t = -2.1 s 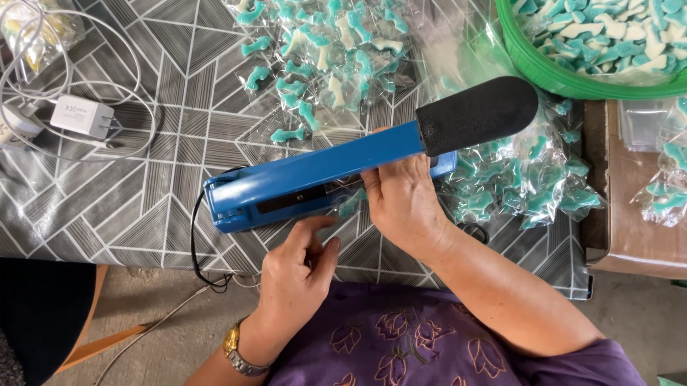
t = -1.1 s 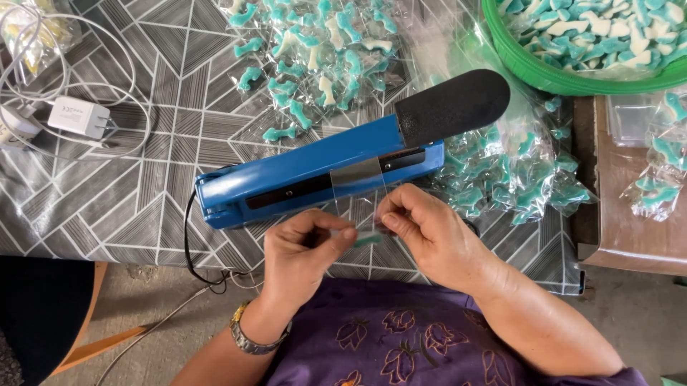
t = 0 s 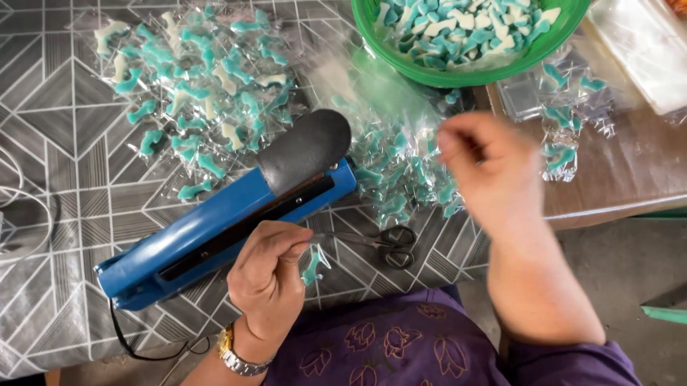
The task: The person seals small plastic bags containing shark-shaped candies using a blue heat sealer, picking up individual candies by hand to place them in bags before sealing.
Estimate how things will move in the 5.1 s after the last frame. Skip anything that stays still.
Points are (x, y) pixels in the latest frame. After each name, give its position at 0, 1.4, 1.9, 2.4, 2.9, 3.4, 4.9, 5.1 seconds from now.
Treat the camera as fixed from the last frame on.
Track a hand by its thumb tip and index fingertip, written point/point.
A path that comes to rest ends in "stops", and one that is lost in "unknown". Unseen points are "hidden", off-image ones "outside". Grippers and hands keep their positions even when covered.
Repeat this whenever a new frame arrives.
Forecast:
small clear plastic candy bag: (313, 255) (310, 249) (302, 245) (305, 252) (308, 252) (307, 255) (323, 237) (324, 239)
teal shark candy: hidden (331, 224) (315, 219) (323, 223) (327, 215) (322, 236) (328, 242) (324, 250)
left hand: (302, 236)/(308, 238) (315, 246)/(313, 217) (311, 236)/(302, 204) (327, 246)/(309, 209) (304, 239)/(284, 209) (321, 244)/(263, 215) (326, 275)/(315, 231) (326, 273)/(315, 237)
right hand: (443, 136)/(440, 131) (343, 223)/(340, 209) (325, 225)/(328, 213) (333, 224)/(333, 210) (339, 217)/(343, 204) (333, 231)/(329, 227) (326, 253)/(321, 240) (329, 244)/(317, 223)

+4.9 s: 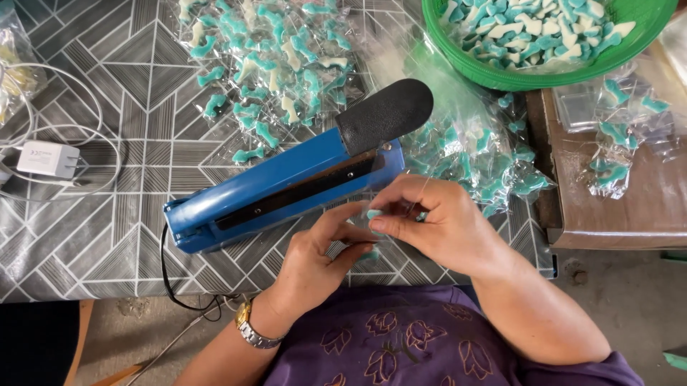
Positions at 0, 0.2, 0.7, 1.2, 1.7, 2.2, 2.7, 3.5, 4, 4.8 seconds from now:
small clear plastic candy bag: (371, 210) (373, 212) (354, 206) (319, 216) (335, 236) (336, 224) (341, 225) (313, 211) (307, 209) (315, 209)
teal shark candy: (377, 214) (374, 221) (369, 228) (361, 224) (363, 228) (356, 239) (348, 250) (308, 201) (300, 199) (313, 199)
left hand: (366, 248)/(364, 203) (367, 246)/(363, 210) (358, 229)/(360, 219) (339, 220)/(338, 217) (342, 244)/(333, 222) (334, 246)/(319, 218) (330, 242)/(293, 202) (318, 221)/(317, 213) (319, 217)/(330, 224) (304, 213)/(321, 241)
right hand: (374, 225)/(371, 212) (379, 216)/(371, 194) (363, 213)/(359, 206) (369, 235)/(372, 229) (370, 234)/(369, 225) (350, 243)/(351, 235) (351, 234)/(354, 225) (310, 216)/(308, 191) (303, 256)/(299, 206) (328, 98)/(339, 82)

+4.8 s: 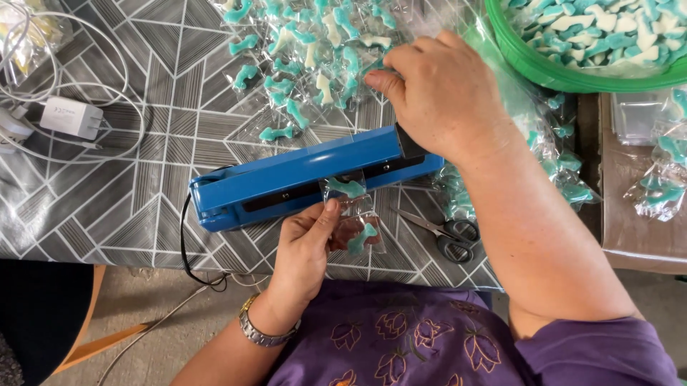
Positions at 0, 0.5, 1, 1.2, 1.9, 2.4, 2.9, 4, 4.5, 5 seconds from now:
left hand: (335, 202)/(349, 232) (333, 204)/(354, 206) (354, 216)/(362, 209) (358, 220)/(362, 203) (353, 211)/(363, 207) (356, 216)/(360, 205) (354, 211)/(361, 204) (345, 195)/(354, 212) (348, 192)/(358, 211) (349, 193)/(360, 208)
right hand: (374, 81)/(385, 64) (372, 78)/(379, 44) (373, 93)/(380, 74) (371, 92)/(376, 76) (371, 94)/(372, 77) (371, 95)/(372, 87) (375, 88)/(378, 84) (377, 181)/(388, 157) (340, 243)/(338, 162) (326, 256)/(315, 176)

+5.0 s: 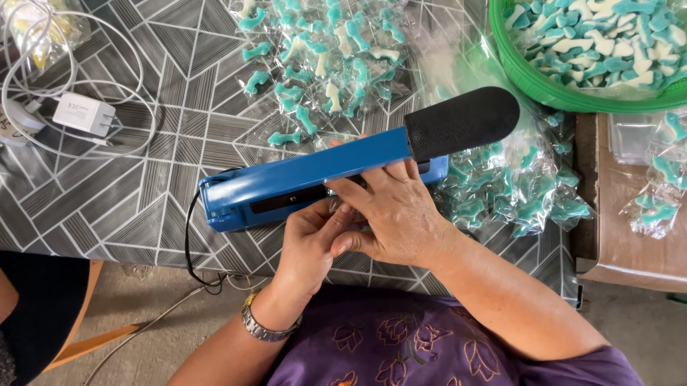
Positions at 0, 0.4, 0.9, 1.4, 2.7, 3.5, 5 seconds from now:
teal shark candy: (344, 191) (341, 191) (349, 192) (348, 190) (353, 187) (351, 206) (349, 202)
left hand: (356, 198)/(365, 214) (350, 206)/(356, 221) (351, 205)/(365, 215) (350, 204)/(345, 230) (354, 203)/(360, 215) (356, 219)/(361, 217) (352, 222)/(358, 215)
right hand: (331, 259)/(323, 180) (345, 249)/(333, 176) (365, 239)/(363, 152) (366, 201)/(366, 166) (366, 157)/(367, 158) (392, 190)/(392, 172) (478, 223)/(461, 176)

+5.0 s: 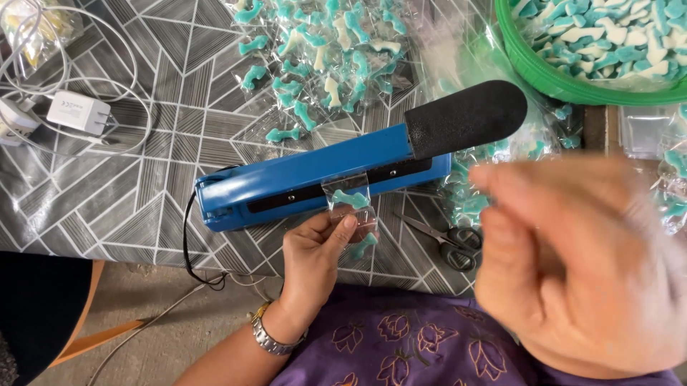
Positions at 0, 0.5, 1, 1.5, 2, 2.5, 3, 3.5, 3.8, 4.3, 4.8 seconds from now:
left hand: (353, 220)/(358, 212) (357, 221)/(366, 223) (356, 222)/(364, 222) (356, 222)/(361, 216) (364, 228)/(366, 216) (366, 247)/(367, 217) (361, 251)/(366, 215) (363, 239)/(365, 213) (362, 239)/(368, 216) stops
right hand: (484, 226)/(466, 176) (384, 85)/(405, 53) (389, 86)/(406, 63) (390, 87)/(403, 63) (393, 92)/(395, 76) (387, 98)/(387, 79) (388, 98)/(386, 78) (391, 77)/(408, 65) (460, 88)/(454, 64) (350, 242)/(367, 168) (321, 249)/(327, 169)

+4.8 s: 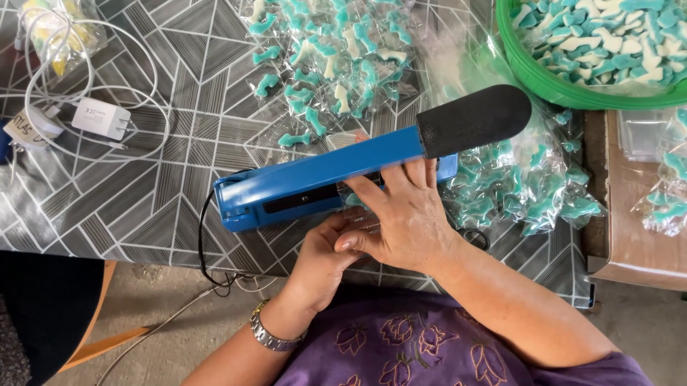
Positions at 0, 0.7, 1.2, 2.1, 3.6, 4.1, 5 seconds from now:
teal shark candy: hidden hidden hidden hidden hidden (382, 274) (347, 271)
left hand: (373, 245)/(370, 218) (372, 242)/(371, 217) (371, 248)/(372, 216) (369, 246)/(360, 213) (399, 274)/(403, 262) (378, 264)/(391, 254) (371, 274)/(380, 259)
right hand: (333, 248)/(338, 172) (364, 233)/(372, 163) (345, 252)/(356, 179) (357, 244)/(363, 172) (533, 150)/(532, 131) (436, 140)/(451, 163) (405, 184)/(388, 180)

